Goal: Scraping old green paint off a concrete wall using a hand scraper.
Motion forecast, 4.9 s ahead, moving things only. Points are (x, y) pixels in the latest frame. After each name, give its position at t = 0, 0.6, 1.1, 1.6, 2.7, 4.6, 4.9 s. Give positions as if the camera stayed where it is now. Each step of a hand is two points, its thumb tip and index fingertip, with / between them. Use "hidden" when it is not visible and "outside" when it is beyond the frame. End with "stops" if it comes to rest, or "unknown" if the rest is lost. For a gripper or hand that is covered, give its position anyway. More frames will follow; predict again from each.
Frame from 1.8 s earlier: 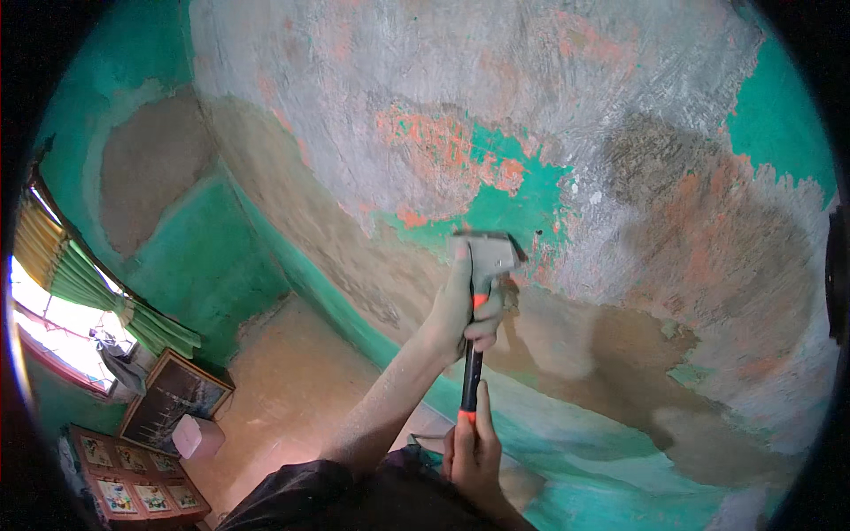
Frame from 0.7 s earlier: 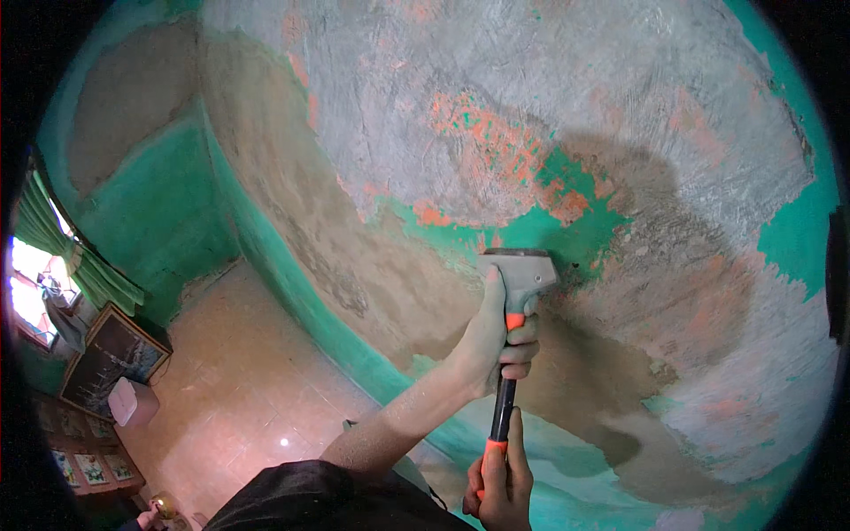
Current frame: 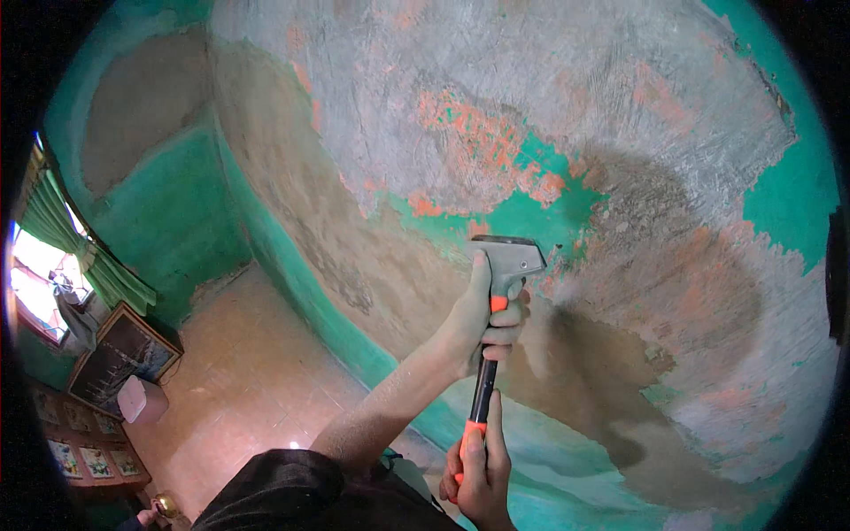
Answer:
hand scraper with gray head and black-orange handle: (495, 323) (496, 317) (483, 329) (473, 310) (478, 304) (494, 341) (494, 342)
left hand: (478, 246)/(516, 289) (480, 240)/(517, 289) (468, 254)/(501, 298) (451, 239)/(486, 279) (462, 238)/(501, 287) (501, 269)/(516, 322) (510, 271)/(521, 324)
right hand: (475, 429)/(492, 391) (477, 427)/(493, 385) (466, 427)/(482, 388) (460, 425)/(480, 379) (448, 413)/(467, 377) (440, 426)/(469, 393) (442, 426)/(472, 395)

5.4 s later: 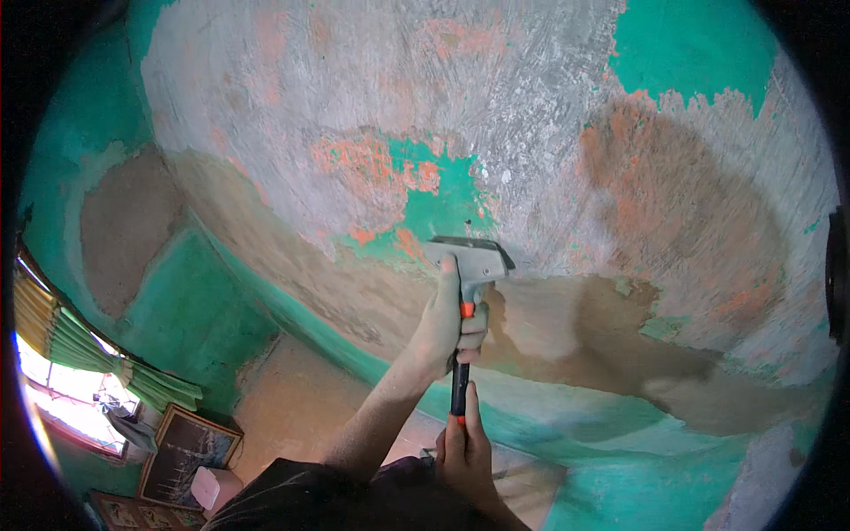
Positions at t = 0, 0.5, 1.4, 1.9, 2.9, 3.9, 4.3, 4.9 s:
hand scraper with gray head and black-orange handle: (466, 325) (467, 328) (481, 326) (495, 312) (490, 315) (487, 320) (476, 313) (487, 322)
left hand: (443, 248)/(477, 292) (442, 261)/(477, 303) (459, 258)/(491, 306) (460, 241)/(510, 282) (455, 245)/(501, 282) (447, 249)/(492, 286) (443, 249)/(488, 284) (455, 258)/(496, 297)
right hand: (451, 417)/(471, 379) (450, 432)/(468, 391) (464, 435)/(485, 397) (495, 444)/(514, 398) (499, 444)/(516, 397) (492, 441)/(504, 397) stops

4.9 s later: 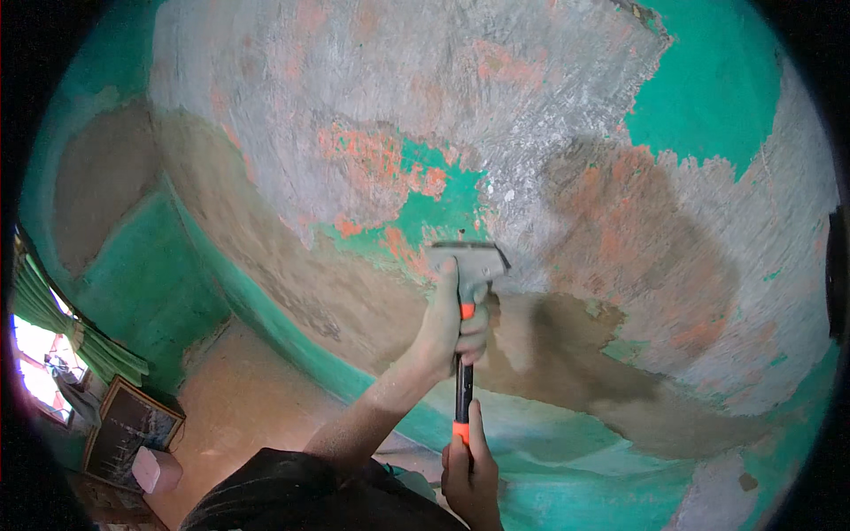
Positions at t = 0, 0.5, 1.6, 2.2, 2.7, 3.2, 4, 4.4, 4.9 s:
hand scraper with gray head and black-orange handle: (466, 328) (463, 328) (470, 331) (468, 344) (465, 340) (463, 338) (448, 322) (448, 321) (446, 314)
left hand: (445, 264)/(478, 305) (443, 262)/(479, 303) (448, 259)/(482, 302) (444, 276)/(476, 315) (443, 272)/(476, 311) (444, 271)/(476, 311) (427, 254)/(462, 294) (423, 247)/(460, 286) (415, 239)/(461, 277)
right hand: (454, 446)/(473, 406) (456, 446)/(458, 420) (458, 443)/(467, 407) (457, 451)/(475, 413) (455, 448)/(474, 409) (452, 448)/(472, 411) (444, 439)/(464, 397) (445, 442)/(469, 393) (447, 434)/(465, 385)

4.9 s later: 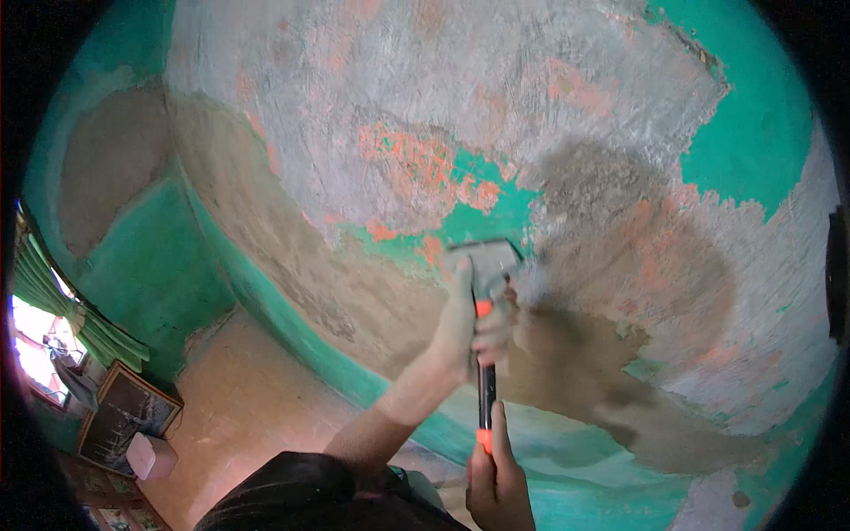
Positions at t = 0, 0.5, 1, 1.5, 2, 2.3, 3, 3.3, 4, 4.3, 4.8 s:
hand scraper with gray head and black-orange handle: (483, 327) (473, 323) (465, 330) (451, 341) (452, 348) (450, 350) (451, 338) (449, 336) (459, 337) stops
left hand: (453, 246)/(499, 289) (446, 258)/(483, 296) (451, 264)/(480, 308) (440, 274)/(470, 319) (444, 283)/(467, 331) (440, 290)/(463, 334) (439, 269)/(463, 318) (436, 265)/(461, 313) (444, 261)/(472, 311) (447, 262)/(473, 313) (441, 259)/(482, 305)
right hand: (480, 447)/(498, 398) (470, 452)/(490, 404) (444, 442)/(465, 404) (423, 434)/(442, 404) (420, 439)/(441, 410) (419, 435)/(438, 408) (426, 433)/(447, 400) (430, 434)/(448, 400) (434, 432)/(460, 396) stops

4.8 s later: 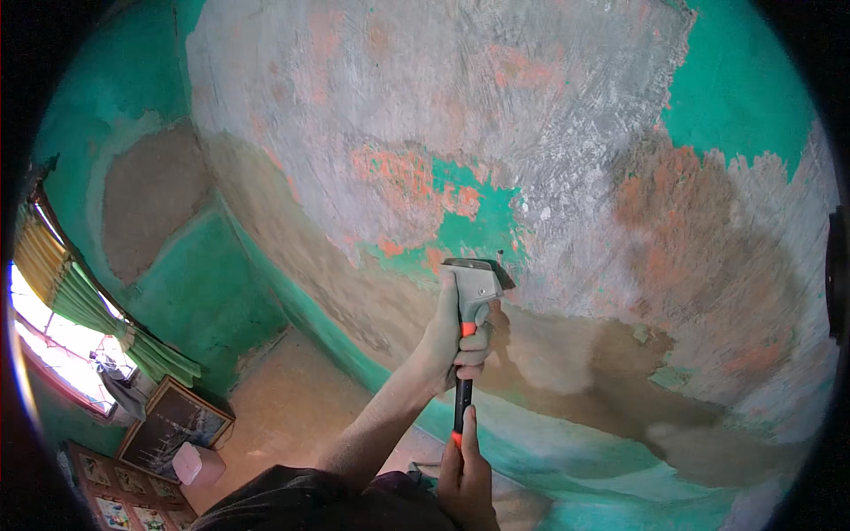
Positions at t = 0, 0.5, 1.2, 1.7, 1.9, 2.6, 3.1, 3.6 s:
hand scraper with gray head and black-orange handle: (467, 342) (463, 340) (453, 331) (451, 327) (463, 344) (488, 323) (487, 315) (480, 315)
left hand: (445, 270)/(489, 314) (440, 263)/(485, 308) (440, 264)/(482, 314) (440, 258)/(475, 311) (446, 265)/(484, 317) (454, 245)/(500, 290) stops
right hand: (452, 442)/(474, 403) (440, 441)/(465, 401) (425, 431)/(448, 399) (422, 424)/(449, 392) (432, 433)/(454, 401) (484, 461)/(498, 414) (484, 450)/(508, 395) (479, 449)/(501, 398)

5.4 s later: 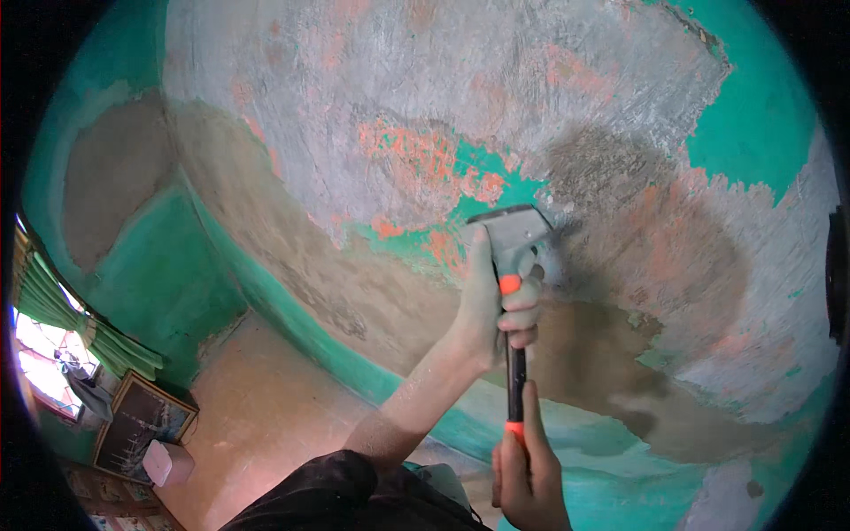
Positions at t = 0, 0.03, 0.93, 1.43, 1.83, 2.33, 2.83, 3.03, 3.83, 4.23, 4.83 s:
hand scraper with gray head and black-orange handle: (511, 307) (502, 300) (519, 327) (482, 314) (472, 321) (476, 310) (482, 324) (486, 320) (493, 312) (482, 324) (479, 307)
left hand: (483, 228)/(525, 274) (474, 224)/(517, 268) (488, 258)/(533, 296) (491, 292)/(456, 256) (492, 289)/(458, 252) (499, 288)/(462, 234) (497, 305)/(464, 237) (501, 305)/(467, 238) (482, 270)/(468, 242) (466, 245)/(516, 290) (474, 235)/(511, 289)
right hand: (507, 438)/(523, 383) (504, 436)/(522, 379) (516, 447)/(531, 400) (468, 425)/(484, 383) (469, 417)/(461, 383) (472, 431)/(473, 398) (471, 428)/(472, 396) (469, 427)/(470, 394) (489, 421)/(488, 389) (467, 431)/(470, 399) (451, 422)/(456, 392)

